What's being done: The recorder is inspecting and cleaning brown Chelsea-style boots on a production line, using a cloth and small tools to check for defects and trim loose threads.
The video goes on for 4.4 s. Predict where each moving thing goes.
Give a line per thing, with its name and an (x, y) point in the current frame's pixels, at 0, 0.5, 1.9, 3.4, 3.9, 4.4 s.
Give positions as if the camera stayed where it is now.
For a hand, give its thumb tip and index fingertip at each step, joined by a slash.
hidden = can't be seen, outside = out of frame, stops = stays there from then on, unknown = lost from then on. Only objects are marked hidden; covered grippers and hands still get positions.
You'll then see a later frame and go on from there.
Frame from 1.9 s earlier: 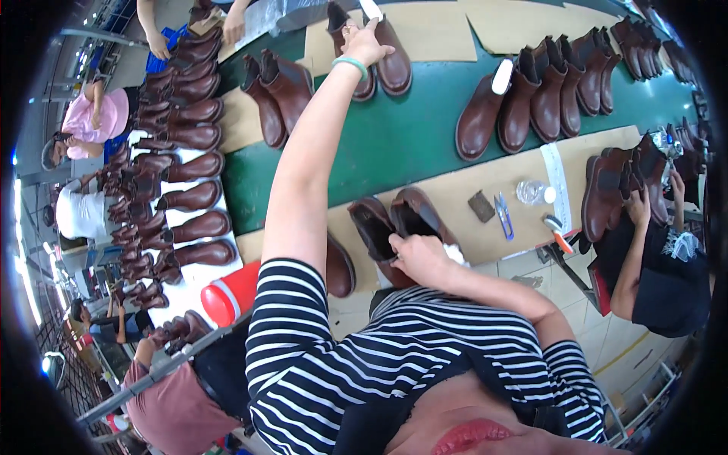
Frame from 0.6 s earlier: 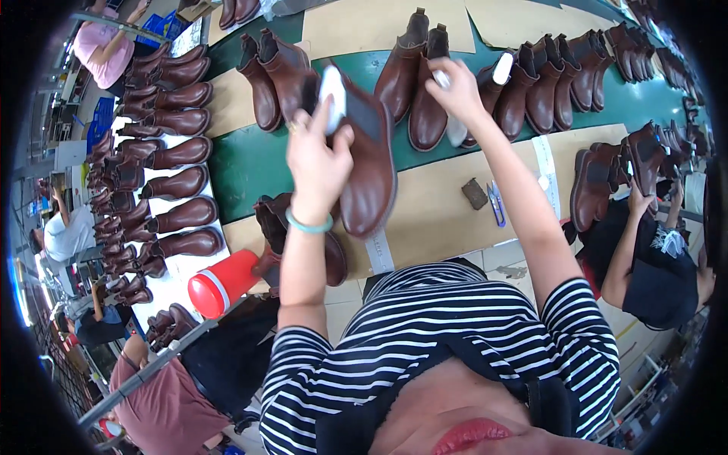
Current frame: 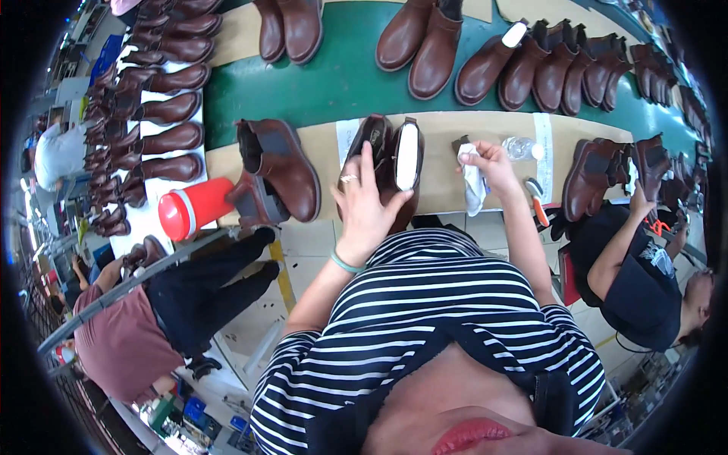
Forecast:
brown Chelsea boot: (366, 154) (368, 174) (365, 171) (371, 170) (375, 163) (380, 140)
white cloth: (472, 180) (436, 149) (425, 135) (416, 136) (375, 125) (451, 152)
left hand: (401, 191)/(366, 144) (408, 140)/(395, 126) (372, 123)/(372, 119) (365, 138)/(345, 113) (369, 137)/(337, 110) (398, 123)/(388, 107)
right hand: (461, 158)/(460, 153) (402, 119)/(401, 115) (383, 116)/(383, 113) (373, 130)/(373, 129) (368, 130)/(369, 127) (424, 121)/(423, 123)

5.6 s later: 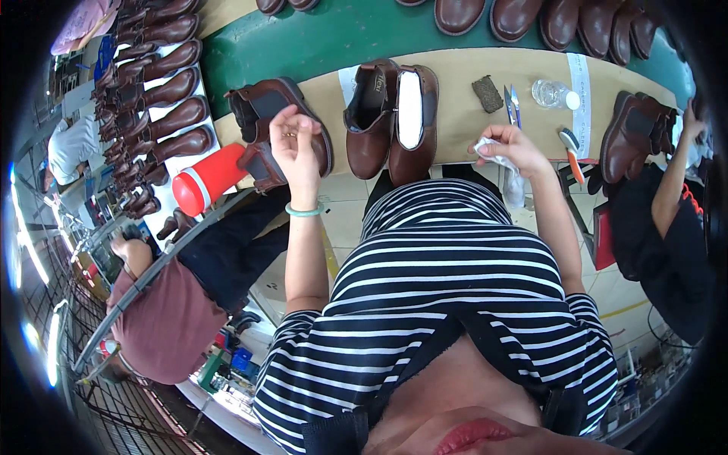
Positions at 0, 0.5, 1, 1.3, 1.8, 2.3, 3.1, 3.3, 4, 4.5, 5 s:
brown boot with white insert: (413, 127) (413, 127) (412, 122) (417, 120) (428, 119) (425, 106) (436, 110) (434, 110) (428, 115) stops
brown Chelsea boot: (369, 121) (371, 115) (370, 107) (372, 106) (383, 108) (373, 100) (385, 112) (383, 113) (379, 119) stops
white cloth: (507, 173) (489, 173) (488, 174) (497, 178) (502, 176) (502, 171) (512, 174) (516, 175) (536, 132) (431, 48) (431, 2)
small brown rubbing block: (487, 93) (487, 93) (487, 93) (487, 93) (487, 93) (487, 93) (487, 93) (487, 93) (489, 91) (349, 109) (362, 68)
left hand: (311, 123)/(299, 108) (389, 165)/(341, 136) (390, 160)/(345, 128) (400, 159)/(355, 131) (415, 164)/(351, 142) (402, 149)/(341, 128) (395, 166)/(366, 145) (379, 157)/(367, 152) (368, 67)/(368, 70) (368, 57)/(368, 64) (368, 56)/(368, 63)
right hand: (480, 150)/(478, 146) (469, 165)/(451, 150) (468, 159)/(446, 143) (477, 157)/(455, 138) (482, 154)/(462, 136) (490, 147)/(467, 124) (490, 145)/(477, 126) (491, 144)/(477, 127) (494, 106)/(506, 85) (380, 88)/(359, 83) (388, 53)/(368, 49)

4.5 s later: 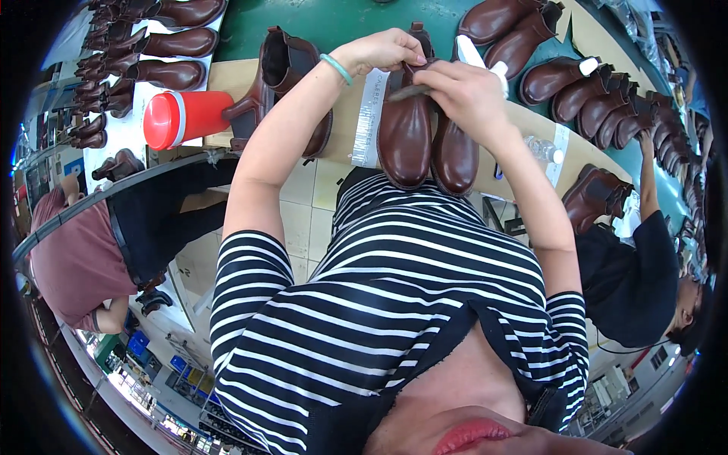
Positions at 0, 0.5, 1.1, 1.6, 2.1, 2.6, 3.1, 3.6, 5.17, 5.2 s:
brown boot with white insert: (456, 142) (456, 142) (456, 142) (456, 142) (456, 142) (456, 142) (456, 142) (459, 111) (460, 14) (460, 8)
brown Chelsea boot: (406, 123) (404, 120) (403, 121) (404, 120) (401, 118) (397, 114) (395, 113) (403, 93) (407, 19) (408, 14)
white cloth: (499, 77) (511, 47) (503, 98) (501, 97) (498, 127) (496, 148) (494, 163) (475, 178) (465, 95) (465, 90)
small brown rubbing block: (408, 92) (429, 66) (411, 89) (421, 88) (497, 104) (490, 134) (486, 140) stops
left hand: (424, 61)/(421, 67) (422, 61)/(419, 66) (417, 64)/(414, 70) (424, 65)/(420, 72) (415, 65)/(415, 70) (354, 87)/(359, 85) (359, 122)/(383, 133) (407, 132)/(385, 100) (380, 32)/(390, 34) (382, 27)/(392, 29)
right hand: (440, 88)/(427, 75) (455, 65)/(441, 54) (444, 99)/(433, 85) (451, 100)/(441, 87) (504, 119)/(505, 100) (488, 143)/(497, 137) (482, 152)/(500, 145) (475, 145)/(461, 151) (469, 57)/(460, 48) (469, 53)/(460, 45)

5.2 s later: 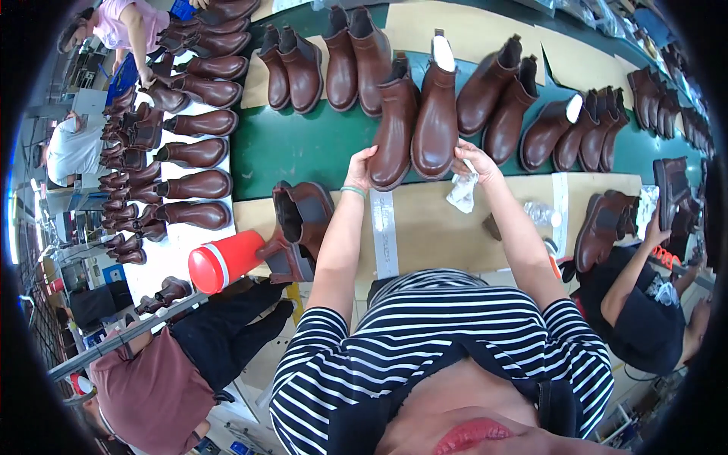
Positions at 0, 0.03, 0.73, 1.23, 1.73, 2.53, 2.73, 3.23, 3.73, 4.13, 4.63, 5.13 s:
brown Chelsea boot: (392, 127) (392, 122) (408, 107) (411, 116) stops
brown Chelsea boot: (340, 64) (340, 64) (340, 64) (341, 72) (337, 154) (389, 250) (389, 250) (389, 250) (386, 243) stops
brown Chelsea boot: (371, 61) (371, 61) (371, 61) (369, 62) (374, 128) (425, 239) stops
white cloth: (463, 190) (462, 185) (470, 199) (469, 244) (495, 253) (447, 213) (435, 203) (460, 203) (416, 202) (461, 191) (463, 210) (433, 211)
left hand: (373, 148)/(382, 146) (372, 143)/(382, 140) (390, 124)/(381, 114) (360, 47)/(348, 35) (354, 119)/(336, 124) (399, 193)/(389, 171) (407, 183)/(402, 173) (405, 196)/(392, 168) (372, 193)/(372, 190) (369, 197)/(362, 182) (393, 198)/(385, 177) (399, 207)/(369, 182)
right hand: (456, 151)/(447, 143) (456, 147)/(446, 140) (456, 157)/(458, 151) (477, 213)/(470, 209) (493, 225)/(492, 217) (419, 182)/(419, 174) (407, 178)/(409, 168) (436, 168)/(436, 161) (384, 181)/(386, 172) (429, 157)/(430, 150) (438, 188)/(436, 181) (402, 195)/(402, 190)

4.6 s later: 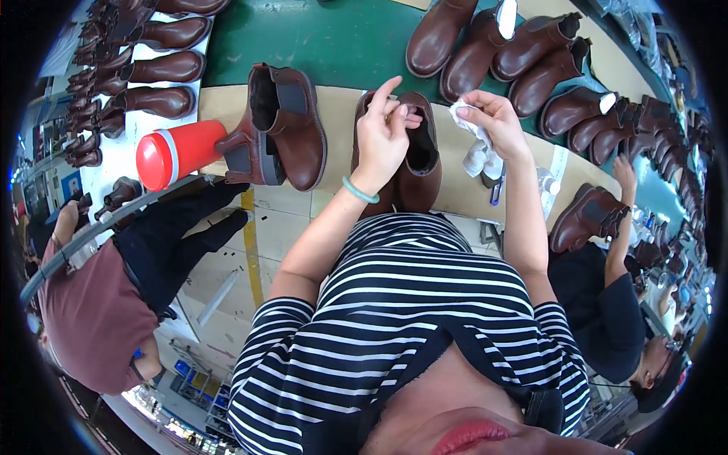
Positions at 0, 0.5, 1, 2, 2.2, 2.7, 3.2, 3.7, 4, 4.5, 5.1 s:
brown Chelsea boot: (373, 154) (373, 154) (373, 154) (373, 154) (373, 154) (371, 145) (371, 153) (371, 169) (368, 162) (359, 156) (354, 158)
white cloth: (478, 146) (444, 135) (464, 123) (483, 119) (497, 183) (466, 218) (480, 210) (494, 201) (496, 193) (467, 167) (411, 123)
small brown rubbing block: (489, 180) (489, 180) (489, 180) (489, 180) (489, 180) (489, 180) (482, 164) (487, 167) (489, 152) (374, 152) (315, 165)
left hand: (403, 107)/(400, 82) (409, 119)/(381, 80) (378, 90)/(369, 81) (359, 109)/(362, 92) (354, 157)/(352, 142) (364, 191)/(357, 187) (368, 204)/(366, 200) (350, 176)/(330, 141) (374, 128)/(371, 130) (367, 103)/(367, 112) (359, 102)/(360, 109)
right hand: (458, 112)/(455, 105) (414, 108)/(414, 102) (443, 95)/(445, 87) (450, 85)/(450, 82) (480, 152)/(473, 142) (447, 185)/(437, 175) (480, 166)/(490, 147) (490, 169)/(500, 159) (489, 153)/(494, 142) (408, 132)/(398, 118) (373, 134)/(354, 128)

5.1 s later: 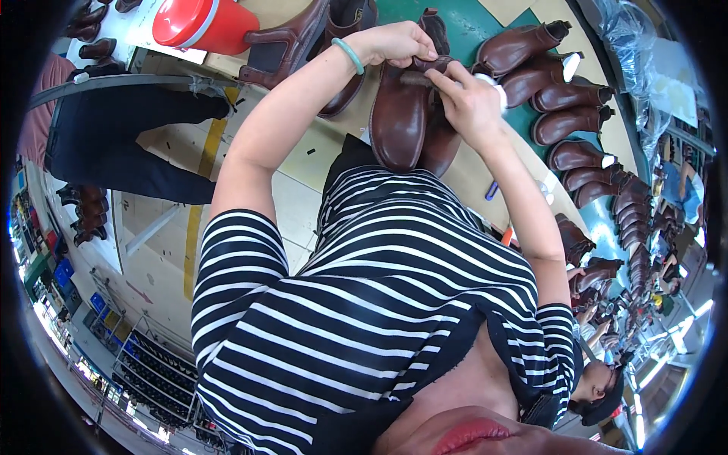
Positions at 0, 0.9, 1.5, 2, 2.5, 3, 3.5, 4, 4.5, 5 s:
white cloth: (494, 93) (515, 148) (523, 174) (519, 165) (497, 94) (490, 89) (483, 84) (505, 81) (534, 98) (525, 92)
small brown rubbing block: (415, 78) (476, 78) (521, 116) (511, 119) (466, 108) (410, 98) (417, 81) (424, 64) (439, 65) (421, 63)
left hand: (437, 58)/(433, 64) (439, 62)/(437, 69) (435, 59)/(434, 67) (424, 73)/(418, 60) (445, 78)/(435, 69) (450, 84)/(438, 73) (455, 84)/(443, 70) (463, 80)/(447, 66) (462, 79)/(450, 65) (459, 79)/(453, 70)
right hand: (451, 87)/(441, 73) (486, 90)/(477, 74) (521, 131)/(526, 125) (513, 130)/(516, 118) (446, 101)/(434, 82) (425, 126)/(414, 107) (444, 101)/(430, 81) (457, 84)/(446, 70) (474, 87)/(463, 74) (462, 85)/(449, 72)

